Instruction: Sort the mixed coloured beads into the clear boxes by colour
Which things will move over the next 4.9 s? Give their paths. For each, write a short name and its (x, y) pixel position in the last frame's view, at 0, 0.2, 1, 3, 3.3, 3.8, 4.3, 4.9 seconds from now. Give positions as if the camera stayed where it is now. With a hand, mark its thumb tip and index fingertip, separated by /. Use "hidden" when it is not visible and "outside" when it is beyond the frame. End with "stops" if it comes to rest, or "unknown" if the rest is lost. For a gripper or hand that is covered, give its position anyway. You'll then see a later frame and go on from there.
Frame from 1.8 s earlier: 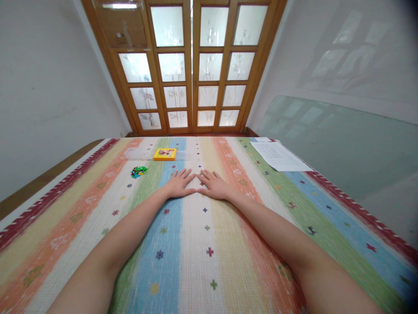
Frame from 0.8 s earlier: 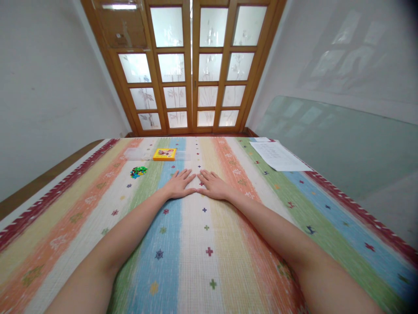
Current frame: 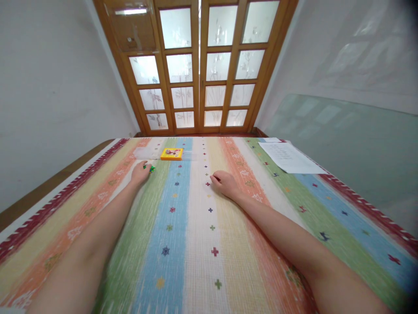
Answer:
pile of coloured beads: (149, 168) (152, 169) (187, 174) (200, 181) stops
yellow hinged box: (172, 154) (172, 154) (172, 154) (172, 154) (188, 153) (209, 157) stops
clear hinged plastic box: (189, 154) (189, 154) (189, 154) (197, 154) (207, 155) (228, 160) stops
small clear plastic box: (156, 154) (156, 154) (156, 154) (156, 154) (172, 153) (193, 157) stops
clear hinged plastic box: (144, 154) (144, 154) (144, 154) hidden (164, 155) (181, 159) stops
clear plastic box: (142, 151) (142, 151) (142, 151) hidden (163, 151) (180, 155) stops
left hand: (150, 165)/(148, 163) (154, 164)/(156, 164) (189, 168)/(191, 172) unknown
right hand: (212, 177)/(215, 183) (211, 178)/(215, 184) (210, 179)/(213, 184) (201, 160)/(202, 155) (213, 162)/(213, 158) (234, 167)/(232, 163) (235, 167)/(235, 164) (234, 166)/(233, 160)

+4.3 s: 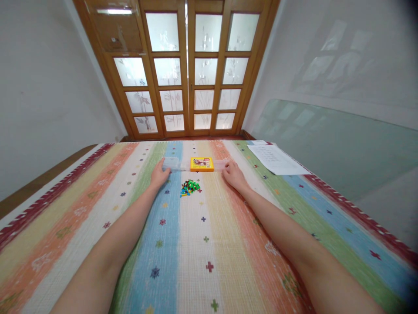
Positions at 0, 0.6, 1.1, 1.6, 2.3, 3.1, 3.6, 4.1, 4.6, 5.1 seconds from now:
clear hinged plastic box: (221, 164) (221, 164) (222, 163) (222, 163) (221, 165) (195, 175) (195, 176) (200, 181) (195, 167) (193, 170)
clear plastic box: (171, 160) (171, 162) (165, 163) (152, 163) stops
left hand: (169, 168)/(165, 159) (168, 168)/(165, 159) (162, 165)/(158, 159) (147, 164)/(144, 160) (151, 167)/(151, 163) (196, 180)/(195, 166) (198, 182)/(195, 165) (194, 188)/(199, 167) (190, 179)/(186, 159) (193, 178)/(184, 158)
right hand: (226, 171)/(225, 168) (225, 170)/(224, 164) (213, 168)/(213, 164) (213, 170)/(213, 167) (220, 171)/(219, 161) (200, 180)/(196, 172) (202, 175)/(197, 170) (210, 164)/(207, 165) (203, 175)/(200, 166) (201, 181)/(198, 181)

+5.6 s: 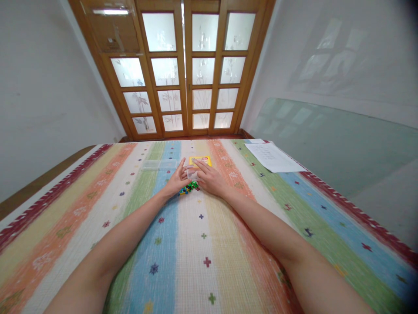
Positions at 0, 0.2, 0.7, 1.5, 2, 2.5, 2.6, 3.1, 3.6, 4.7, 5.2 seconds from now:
clear hinged plastic box: (192, 170) (194, 170) (219, 161) stops
left hand: (193, 181)/(185, 158) (192, 178)/(183, 158) (182, 175)/(185, 169) (188, 178)/(190, 171) (191, 177)/(191, 169) (191, 176)/(191, 167) (191, 176)/(192, 167) (194, 180)/(196, 172) stops
right hand: (200, 181)/(198, 180) (201, 177)/(198, 178) (221, 168)/(223, 167) (220, 170)/(217, 169) (213, 171)/(211, 166) (212, 170)/(212, 168) (213, 169)/(212, 167) (215, 162)/(212, 156) (206, 151)/(209, 140) (216, 166)/(213, 165) (216, 170)/(212, 168)

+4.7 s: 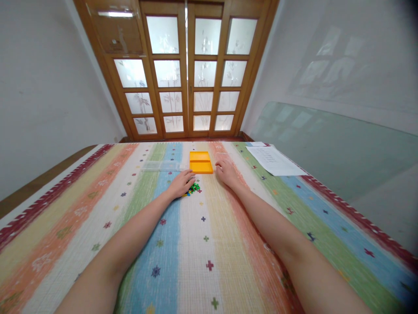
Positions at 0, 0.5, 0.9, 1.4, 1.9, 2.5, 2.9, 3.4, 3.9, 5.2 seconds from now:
small clear plastic box: (184, 166) (184, 166) (184, 166) (184, 166) (184, 166) (184, 166) (184, 166) (184, 166) (186, 167) (195, 173)
left hand: (195, 180)/(196, 176) (196, 181)/(197, 177) (197, 183)/(198, 177) (197, 185)/(198, 177) (185, 173)/(186, 169) (182, 172)/(184, 164) (182, 173)/(184, 165) (182, 173)/(184, 165) (185, 171)/(185, 163) (200, 176)/(197, 165)
right hand: (218, 168)/(215, 167) (218, 172)/(213, 170) (214, 173)/(213, 173) (215, 172)/(213, 172) (215, 172)/(214, 174) (217, 172)/(213, 173) (216, 172)/(213, 172) (217, 172)/(212, 171) (215, 171)/(213, 166) (205, 174)/(199, 170)

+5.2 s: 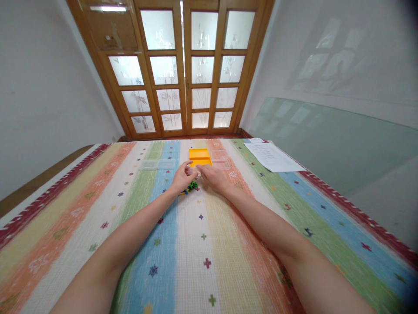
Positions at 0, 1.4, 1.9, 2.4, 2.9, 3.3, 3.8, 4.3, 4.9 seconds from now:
small clear plastic box: (192, 171) (183, 163) stops
left hand: (197, 174)/(194, 163) (180, 171)/(180, 163) (180, 169)/(182, 163) (181, 169)/(180, 162) (182, 168)/(183, 164) (182, 169)/(183, 163) (183, 170)/(185, 169) stops
right hand: (202, 172)/(196, 168) (205, 172)/(203, 172) (203, 173)/(202, 173) (202, 173)/(202, 174) (202, 174)/(202, 174) (203, 173)/(202, 175) (203, 173)/(202, 175) (203, 174)/(201, 174) (209, 170)/(206, 169)

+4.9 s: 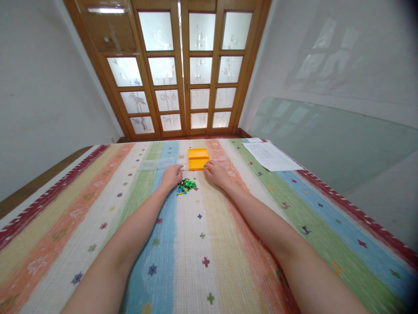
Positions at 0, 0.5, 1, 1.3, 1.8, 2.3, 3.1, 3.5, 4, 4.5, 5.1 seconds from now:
clear hinged plastic box: (166, 163) (166, 163) (166, 163) (166, 163) (166, 162) (166, 164) (188, 174) (190, 173) (196, 179) (183, 163) (167, 161)
left hand: (181, 171)/(183, 167) (181, 171)/(183, 168) (181, 171)/(183, 168) (180, 170)/(183, 168) (168, 167)/(167, 157) (167, 170)/(165, 159) (193, 176)/(189, 163) (194, 180)/(190, 163) (190, 184)/(194, 164) (176, 173)/(175, 155) (161, 170)/(161, 161)
right hand: (207, 169)/(204, 169) (216, 168)/(213, 168) (214, 168)/(213, 169) (214, 167)/(213, 169) (215, 165)/(213, 167) (208, 166)/(207, 169) (197, 176)/(191, 172) (199, 172)/(194, 169) (208, 163)/(203, 160) (211, 160)/(206, 159) (210, 162)/(207, 166)

